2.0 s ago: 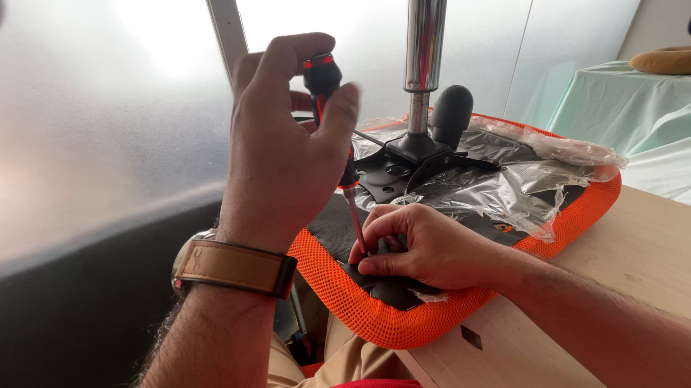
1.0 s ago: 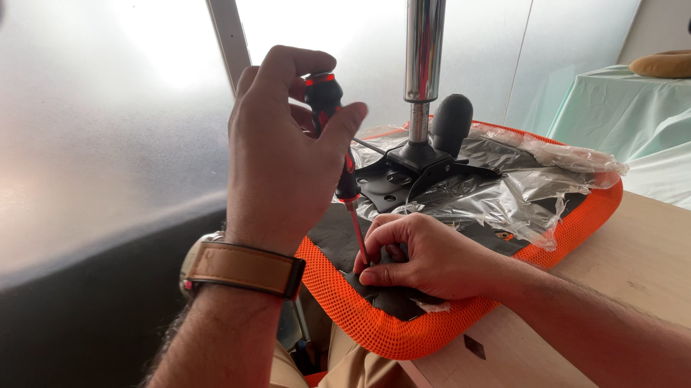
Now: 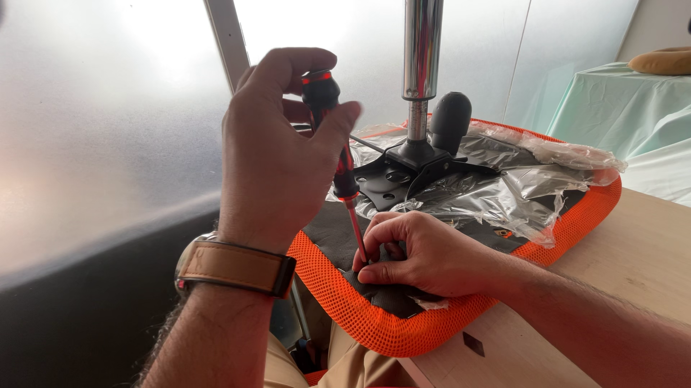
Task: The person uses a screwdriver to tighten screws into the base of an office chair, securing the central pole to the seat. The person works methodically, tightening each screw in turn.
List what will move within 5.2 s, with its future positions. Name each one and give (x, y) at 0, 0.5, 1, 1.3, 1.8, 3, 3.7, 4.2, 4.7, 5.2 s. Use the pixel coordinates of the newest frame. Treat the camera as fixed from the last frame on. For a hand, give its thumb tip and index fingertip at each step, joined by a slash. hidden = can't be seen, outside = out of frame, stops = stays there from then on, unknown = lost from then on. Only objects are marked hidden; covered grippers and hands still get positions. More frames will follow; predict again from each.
left hand: (353, 107)/(330, 65) (372, 123)/(320, 67) (380, 123)/(315, 66) (349, 118)/(327, 47) (334, 106)/(302, 38) (353, 109)/(312, 62) (342, 99)/(318, 61) (334, 103)/(312, 49) (334, 98)/(318, 41) (323, 95)/(319, 48)
right hand: (360, 281)/(363, 277) (359, 281)/(362, 277) (359, 283)/(357, 277) (358, 283)/(359, 277) (359, 284)/(359, 277) (363, 275)/(354, 272) (358, 261)/(342, 245) (355, 265)/(352, 256) (359, 256)/(350, 248) (355, 236)/(330, 228)

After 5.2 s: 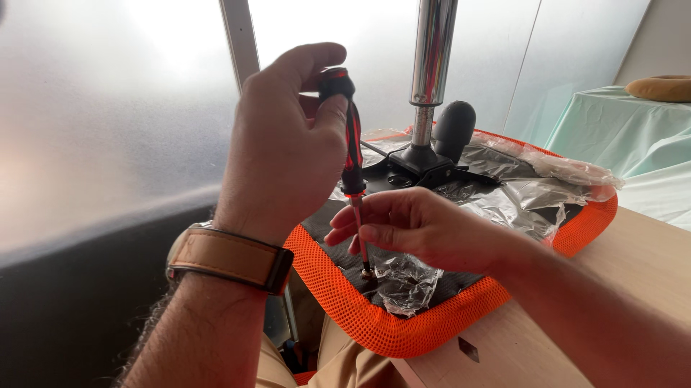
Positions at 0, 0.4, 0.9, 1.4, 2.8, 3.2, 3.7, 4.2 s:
left hand: (344, 92)/(343, 47) (356, 100)/(325, 62) (345, 105)/(337, 59) (343, 84)/(334, 47) (334, 75)/(348, 41) (323, 87)/(325, 44) (338, 91)/(335, 50) (323, 85)/(327, 52)
right hand: (363, 234)/(337, 225) (355, 230)/(340, 238) (355, 217)/(335, 206) (345, 193)/(343, 180) (338, 187)/(331, 171) (340, 174)/(328, 163) (332, 192)/(335, 170) (334, 200)/(338, 176)

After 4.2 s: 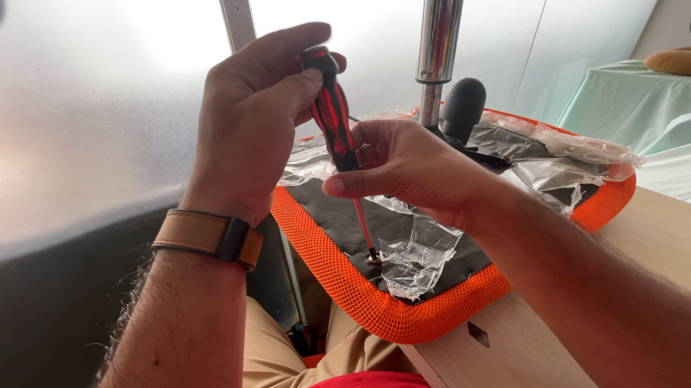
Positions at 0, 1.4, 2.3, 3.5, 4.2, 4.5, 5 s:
red and black screwdriver: (341, 150) (346, 149) (325, 111) (378, 123) (406, 118) stops
small black screw: (374, 257) (374, 257) (390, 192) (403, 206) hidden hidden hidden
left hand: (317, 63)/(321, 28) (355, 85)/(332, 23) (306, 63)/(270, 16) (380, 79)/(354, 30) (418, 55)/(417, 23) (424, 51)/(412, 22) (416, 49)/(414, 19)
right hand: (334, 186)/(338, 162) (335, 184)/(327, 167) (398, 191)/(392, 186) (412, 209)/(406, 197) (405, 211)/(407, 203) (404, 210)/(406, 201) (402, 207)/(407, 197)

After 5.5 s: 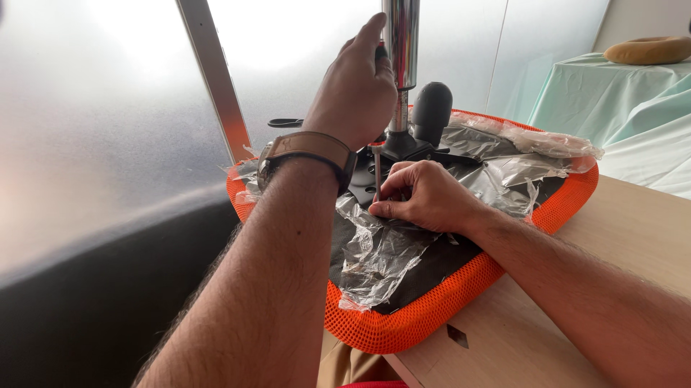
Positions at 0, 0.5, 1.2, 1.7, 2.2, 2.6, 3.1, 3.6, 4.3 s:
red and black screwdriver: (377, 135) (391, 129) (368, 126) (365, 127) (366, 129) (371, 127) (369, 129) (356, 131) (359, 132)
left hand: (386, 54)/(382, 2) (409, 46)/(403, 7) (373, 67)/(372, 22) (373, 60)/(363, 27) (384, 62)/(371, 22) (386, 55)/(379, 24) (396, 40)/(384, 4) (372, 73)/(350, 42) (363, 58)/(348, 10)

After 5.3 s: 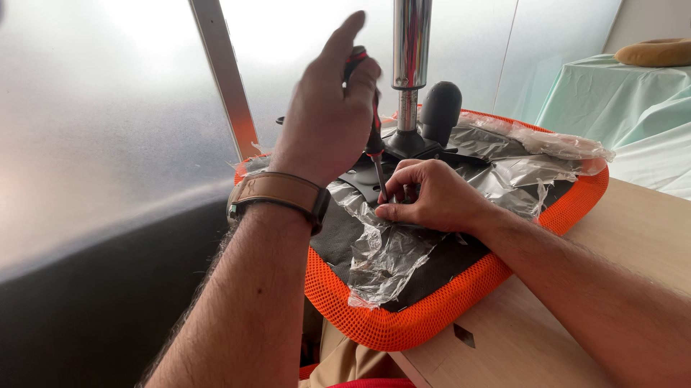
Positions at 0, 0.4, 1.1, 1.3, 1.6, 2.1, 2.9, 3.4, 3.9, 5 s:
red and black screwdriver: (371, 129) (374, 129) (370, 130) (373, 127) (380, 124) (378, 123) (385, 120) (386, 120) (383, 120) (372, 123)
left hand: (378, 59)/(364, 19) (386, 46)/(376, 16) (391, 70)/(366, 43) (370, 66)/(356, 15) (402, 63)/(391, 27) (394, 63)/(373, 42) (401, 61)/(377, 64) (392, 56)/(398, 64) (392, 36)/(400, 53) (404, 65)/(387, 68)
right hand: (380, 216)/(386, 206) (410, 207)/(384, 201) (407, 207)/(386, 202) (403, 204)/(384, 196) (402, 203)/(385, 193) (381, 199)/(383, 195) (383, 200)/(379, 194) (383, 200)/(379, 194) (382, 204)/(379, 199) (382, 206)/(377, 202)

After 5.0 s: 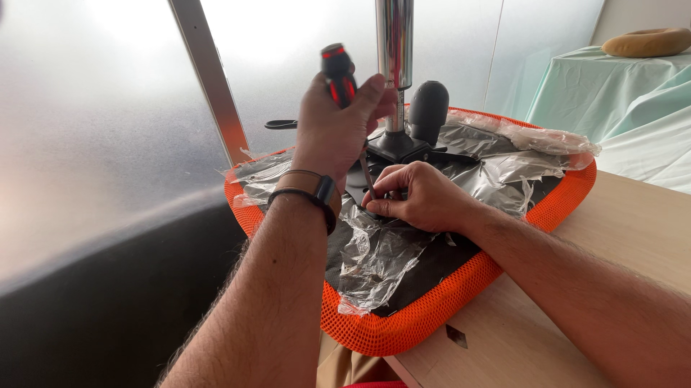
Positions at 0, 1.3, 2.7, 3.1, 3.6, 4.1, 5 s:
left hand: (381, 71)/(367, 74) (376, 73)/(351, 80) (381, 119)/(348, 100) (373, 90)/(347, 61) (366, 64)/(349, 59) (381, 62)/(354, 59) (369, 98)/(326, 104)

